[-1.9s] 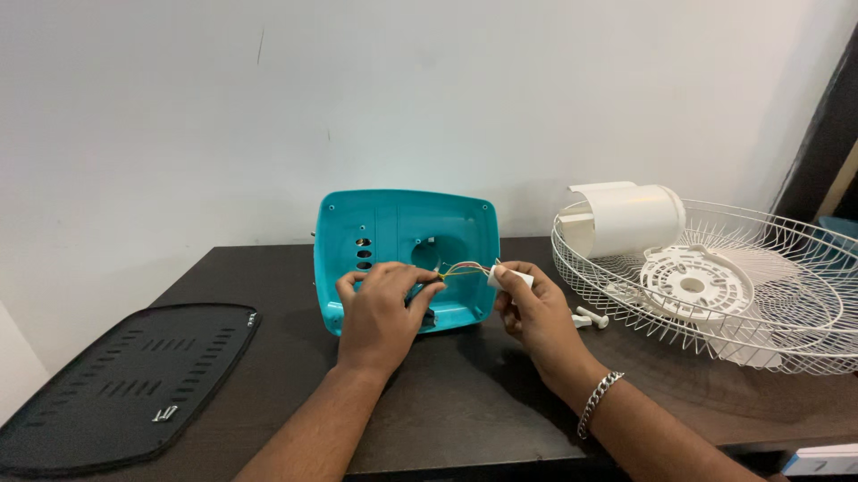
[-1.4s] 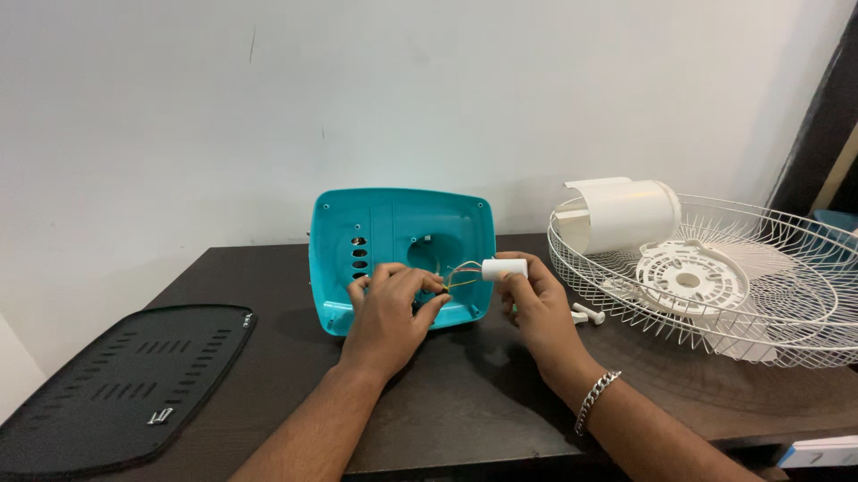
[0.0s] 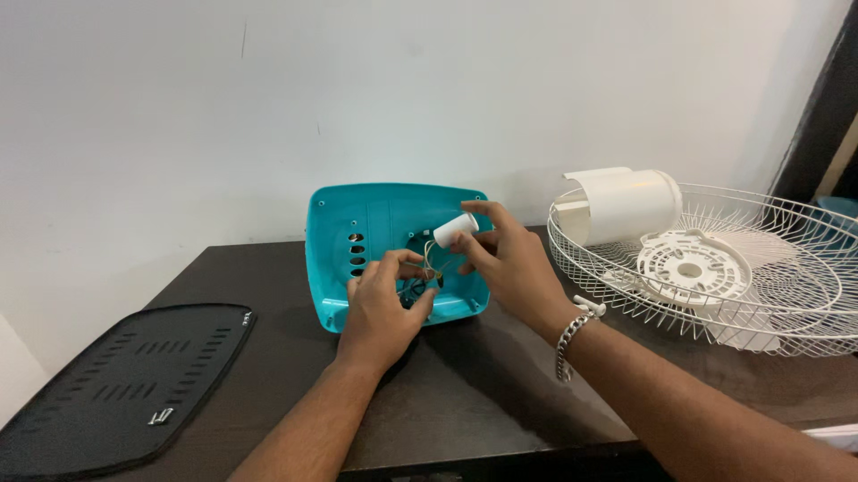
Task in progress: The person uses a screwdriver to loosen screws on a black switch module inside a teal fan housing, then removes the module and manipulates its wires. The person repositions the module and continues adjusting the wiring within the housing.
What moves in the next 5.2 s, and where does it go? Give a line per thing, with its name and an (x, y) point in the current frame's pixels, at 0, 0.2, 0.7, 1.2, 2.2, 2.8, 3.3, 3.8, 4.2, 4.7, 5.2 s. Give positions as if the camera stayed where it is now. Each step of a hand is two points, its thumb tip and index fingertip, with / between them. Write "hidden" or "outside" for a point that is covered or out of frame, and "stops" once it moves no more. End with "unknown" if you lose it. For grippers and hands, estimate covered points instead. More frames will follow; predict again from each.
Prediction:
white cylindrical capacitor: (456, 230) (440, 243) (436, 304) stops
black switch module: (412, 292) (412, 292) (412, 292) (389, 312) (377, 272) (390, 276) (380, 271) (373, 271) (355, 270) (378, 273) (399, 282)
left hand: (434, 294)/(421, 265) (430, 296)/(421, 261) (426, 294)/(401, 253) (412, 322)/(371, 297) (384, 257)/(361, 243) (399, 267)/(387, 251) (384, 258)/(396, 251) (384, 258)/(381, 247) (363, 253)/(368, 251) (382, 253)/(392, 246) (408, 263)/(411, 252)
right hand: (459, 239)/(466, 209) (458, 247)/(463, 208) (461, 277)/(465, 269) (467, 303)/(465, 276) (484, 226)/(468, 221) (462, 263)/(460, 253) (448, 285)/(442, 270) (435, 292)/(441, 286) (434, 301)/(440, 293) (442, 289)/(443, 285) (450, 281)/(446, 279)

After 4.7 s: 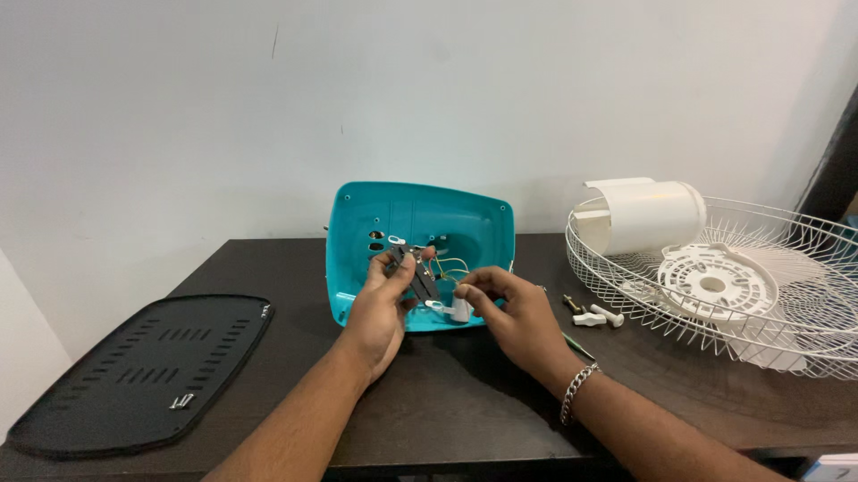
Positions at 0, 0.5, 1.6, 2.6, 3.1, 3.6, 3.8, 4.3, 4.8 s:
black switch module: (416, 273) (437, 279) (441, 291) (439, 295) (440, 295) stops
left hand: (405, 254)/(414, 248) (429, 266)/(432, 254) (442, 292)/(427, 281) (447, 303)/(427, 285) (450, 304)/(429, 286) (453, 307)/(435, 288) (459, 312)/(435, 291) (454, 310)/(436, 273) (457, 303)/(437, 283)

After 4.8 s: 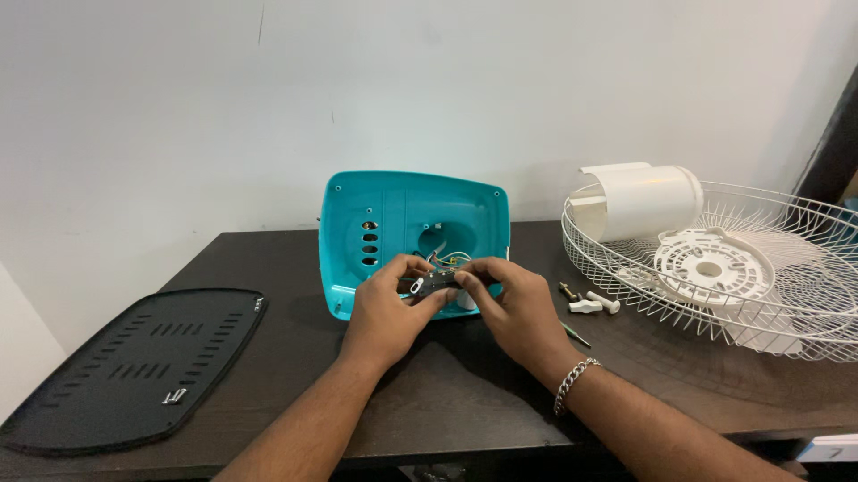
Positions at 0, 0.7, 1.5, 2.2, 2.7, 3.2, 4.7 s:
left hand: (452, 293)/(431, 273) (437, 293)/(422, 260) (455, 261)/(454, 257) (425, 234)/(444, 271) (451, 252)/(451, 264) (441, 240)/(450, 267) (444, 262)/(454, 283)
right hand: (462, 278)/(463, 272) (465, 280)/(464, 271) (469, 263)/(468, 258) (471, 269)/(467, 262) (463, 258)/(462, 249) (465, 259)/(460, 253) (468, 277)/(457, 267)

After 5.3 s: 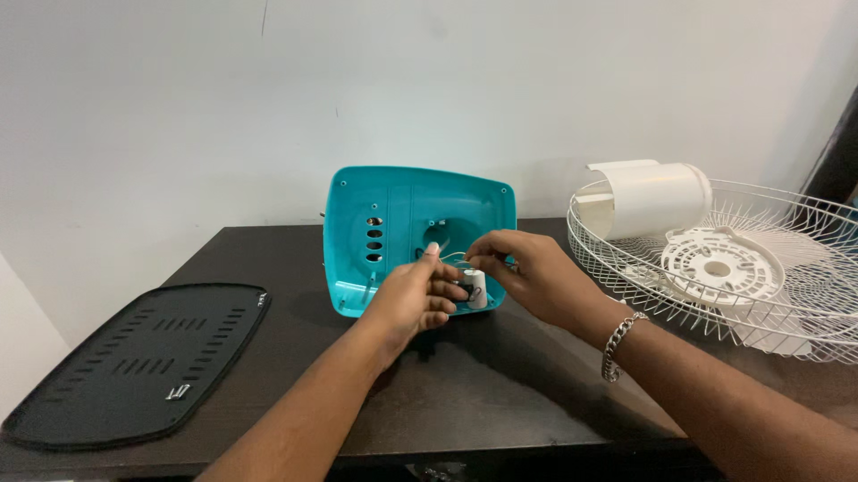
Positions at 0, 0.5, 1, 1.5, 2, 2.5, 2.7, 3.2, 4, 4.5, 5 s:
black switch module: (461, 291) (461, 291) (461, 291) (461, 291) (461, 291) (461, 291) (461, 291) (446, 288) (458, 274) (462, 275) (467, 277)
left hand: (433, 245)/(460, 277) (456, 257)/(465, 278) (435, 219)/(461, 262) (462, 236)/(469, 269) (456, 237)/(447, 269) (458, 249)/(440, 269) (432, 251)/(411, 252) (445, 310)/(427, 291) (457, 277)/(447, 261) (458, 279)/(451, 264) (461, 285)/(450, 263)
right hand: (476, 264)/(474, 260) (472, 269)/(470, 264) (476, 260)/(472, 253) (478, 264)/(475, 254) (479, 250)/(482, 269) (471, 257)/(476, 261) (477, 254)/(479, 258) (471, 284)/(473, 274) (480, 273)/(479, 269) stops

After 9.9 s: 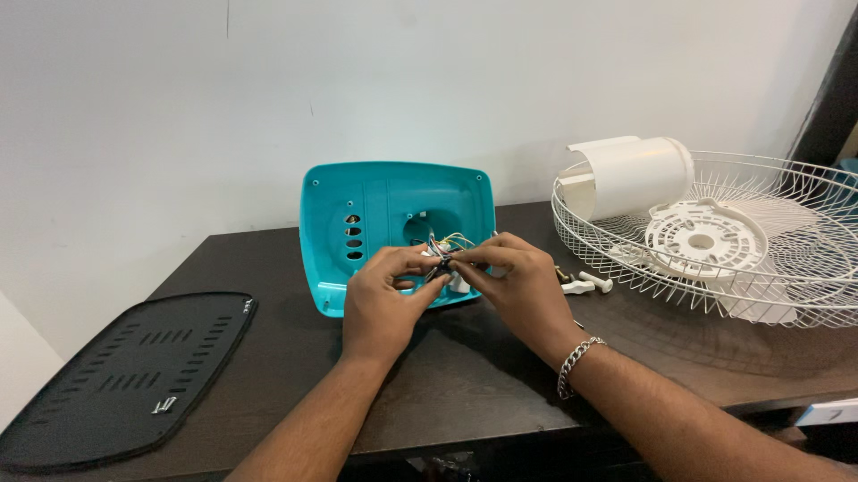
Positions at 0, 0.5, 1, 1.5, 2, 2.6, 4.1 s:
left hand: (446, 278)/(436, 260) (451, 279)/(443, 253) (449, 287)/(441, 263) (448, 288)/(440, 258) (449, 284)/(445, 260) (450, 283)/(448, 259) (423, 252)/(398, 230)
right hand: (459, 271)/(457, 258) (456, 274)/(475, 269) (455, 278)/(471, 271) (455, 278)/(473, 271) (459, 274)/(475, 268) (458, 277)/(456, 255) (462, 260)/(451, 235)

